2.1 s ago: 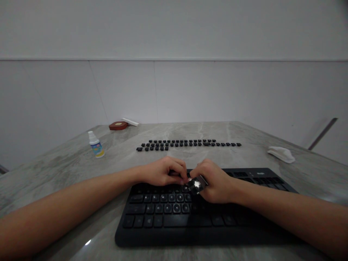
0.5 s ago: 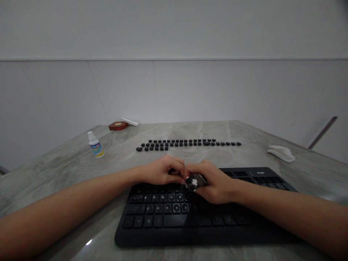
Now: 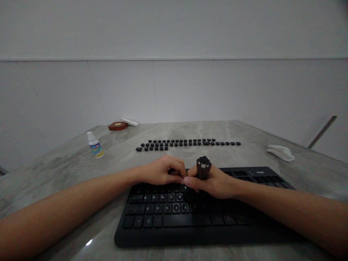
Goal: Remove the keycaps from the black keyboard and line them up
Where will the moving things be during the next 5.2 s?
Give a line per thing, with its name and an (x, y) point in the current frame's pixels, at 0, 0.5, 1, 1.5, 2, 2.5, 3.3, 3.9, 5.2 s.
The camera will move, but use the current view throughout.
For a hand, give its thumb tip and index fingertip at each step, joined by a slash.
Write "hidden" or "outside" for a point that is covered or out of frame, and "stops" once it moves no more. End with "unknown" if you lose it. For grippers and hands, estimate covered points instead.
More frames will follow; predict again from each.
black keycap puller: (203, 169) (201, 168) (201, 168) (203, 170) (203, 171) (204, 170) (194, 156) (195, 165) (207, 162)
left hand: (186, 183)/(187, 185) (184, 193)/(187, 194) (184, 194)/(189, 194) (182, 193)/(186, 194) (183, 193)/(186, 195) (183, 193)/(186, 195) (184, 192)/(189, 195) (184, 191)/(187, 195) (187, 193)/(189, 189)
right hand: (183, 182)/(196, 190) (183, 182)/(196, 186) (183, 180)/(195, 188) (185, 178)/(199, 187) (186, 178)/(201, 188) (187, 179)/(202, 187) (184, 175)/(195, 182) (185, 177)/(194, 191) (190, 168)/(208, 179)

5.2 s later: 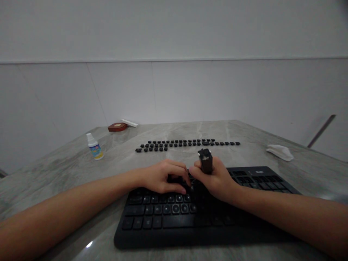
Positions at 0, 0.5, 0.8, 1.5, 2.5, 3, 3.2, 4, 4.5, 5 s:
black keycap puller: (206, 162) (224, 155) (223, 154) (216, 156) (214, 157) (217, 160) (217, 157) (216, 158) stops
black keycap: hidden (185, 171) (184, 167) (184, 166) (178, 159) (176, 157) stops
left hand: (186, 194)/(189, 190) (184, 176)/(191, 160) (185, 172)/(187, 158) (184, 173)/(185, 162) (176, 161)/(175, 159) (175, 160)/(178, 151) (170, 156)/(178, 143) (176, 156)/(175, 154) (174, 157)/(174, 159) (175, 157)/(177, 159)
right hand: (189, 169)/(207, 180) (199, 156)/(214, 172) (198, 156)/(213, 172) (194, 161)/(211, 175) stops

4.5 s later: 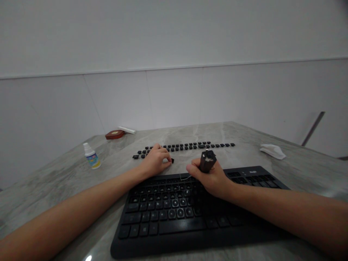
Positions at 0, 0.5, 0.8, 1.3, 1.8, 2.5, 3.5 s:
left hand: (171, 162)/(170, 164) (171, 162)/(174, 164) (171, 162)/(172, 163) (166, 159)/(175, 155) (166, 161)/(173, 165) (163, 160)/(169, 163) (168, 162)/(171, 161)

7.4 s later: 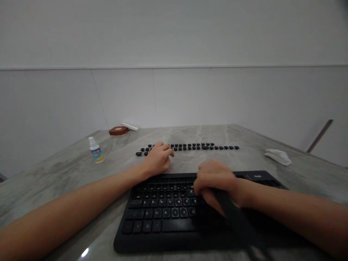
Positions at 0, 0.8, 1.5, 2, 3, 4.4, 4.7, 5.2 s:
black keycap puller: hidden (220, 215) (208, 195) (205, 196) (219, 203) (195, 172) (194, 168) (191, 179)
left hand: (166, 157)/(174, 158) (188, 195)/(186, 197) (188, 188)/(189, 193) (189, 186)/(188, 191) (189, 187)/(190, 189) (189, 184)/(191, 191) (187, 183)/(183, 193) (188, 186)/(187, 188)

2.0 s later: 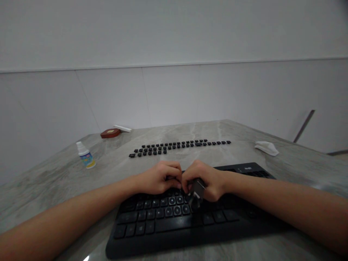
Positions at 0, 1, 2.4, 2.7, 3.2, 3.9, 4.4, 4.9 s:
black keycap puller: (196, 193) (210, 198) (187, 171) (186, 166) (182, 177) (179, 180) (181, 182) (186, 181)
right hand: (198, 192)/(192, 197) (197, 201)/(197, 202) (182, 191)/(197, 188) (182, 187)/(193, 188) (193, 192)/(198, 192) (194, 193)/(196, 194) (193, 195)/(197, 197) (192, 194)/(199, 195)

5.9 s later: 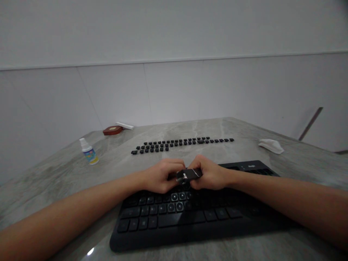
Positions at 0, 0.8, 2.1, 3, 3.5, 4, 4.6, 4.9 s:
black keycap puller: (189, 175) (190, 171) (209, 148) (206, 150) (205, 151) stops
black keycap: hidden hidden (184, 164) (175, 162) (175, 163) (174, 166) hidden hidden
left hand: (183, 182)/(183, 184) (188, 191)/(184, 194) (169, 164)/(178, 166) (173, 164)/(176, 162) (174, 159)/(176, 163) (169, 159)/(176, 162) (169, 164)/(177, 168) (174, 168)/(179, 171)
right hand: (194, 186)/(202, 184) (190, 181)/(202, 184) (197, 160)/(210, 166) (194, 161)/(208, 167) (193, 163)/(207, 168) stops

